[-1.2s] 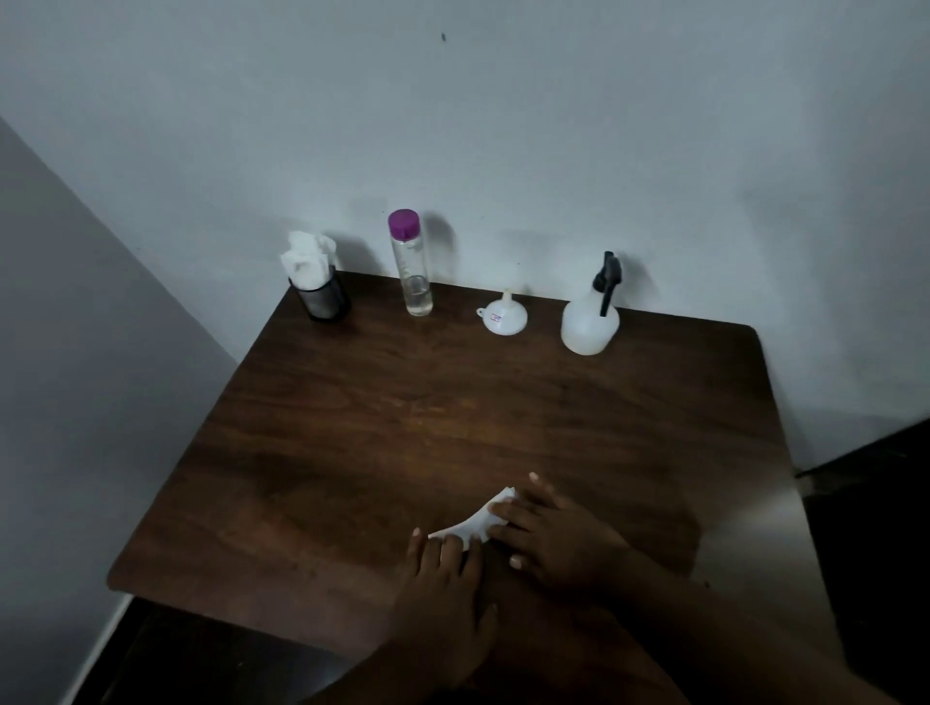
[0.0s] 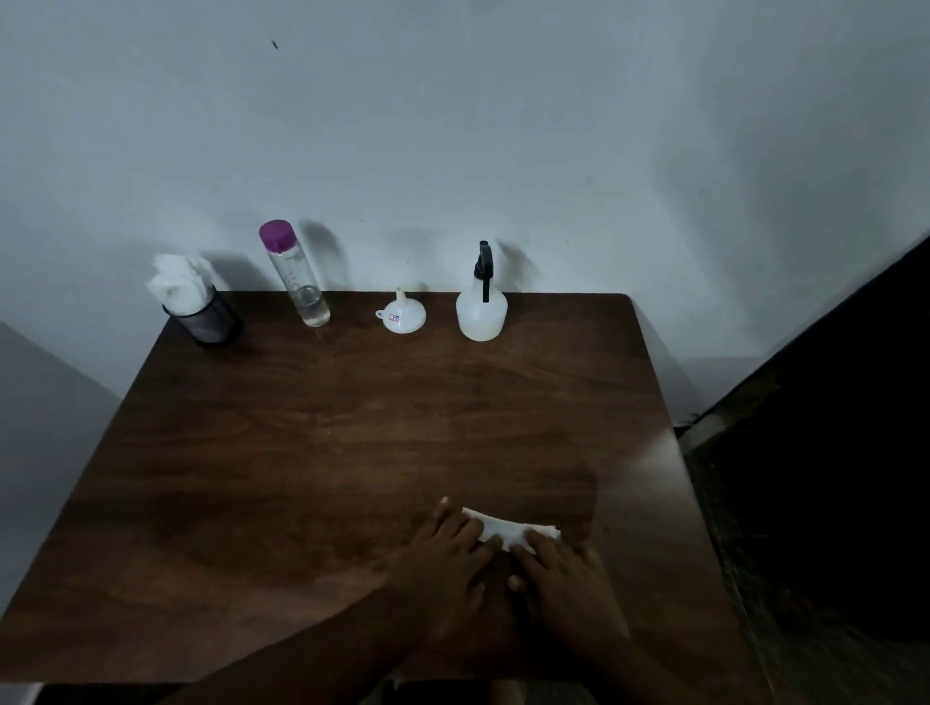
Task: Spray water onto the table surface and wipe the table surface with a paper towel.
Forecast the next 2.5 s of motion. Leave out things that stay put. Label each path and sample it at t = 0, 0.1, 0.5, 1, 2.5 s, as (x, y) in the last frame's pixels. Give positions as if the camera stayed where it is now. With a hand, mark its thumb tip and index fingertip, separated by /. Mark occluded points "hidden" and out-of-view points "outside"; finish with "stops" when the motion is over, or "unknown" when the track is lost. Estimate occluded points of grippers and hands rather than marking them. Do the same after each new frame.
white paper towel: (510, 532) (498, 537) (411, 552) (390, 585) (761, 554)
left hand: (483, 580)/(487, 537) (464, 589)/(474, 546) (371, 623)/(387, 583) (348, 669)/(352, 652) (748, 547)/(755, 544)
right hand: (523, 591)/(523, 579) (503, 603)/(504, 588) (410, 625)/(416, 605) (404, 643)/(399, 623) (762, 557)/(766, 543)

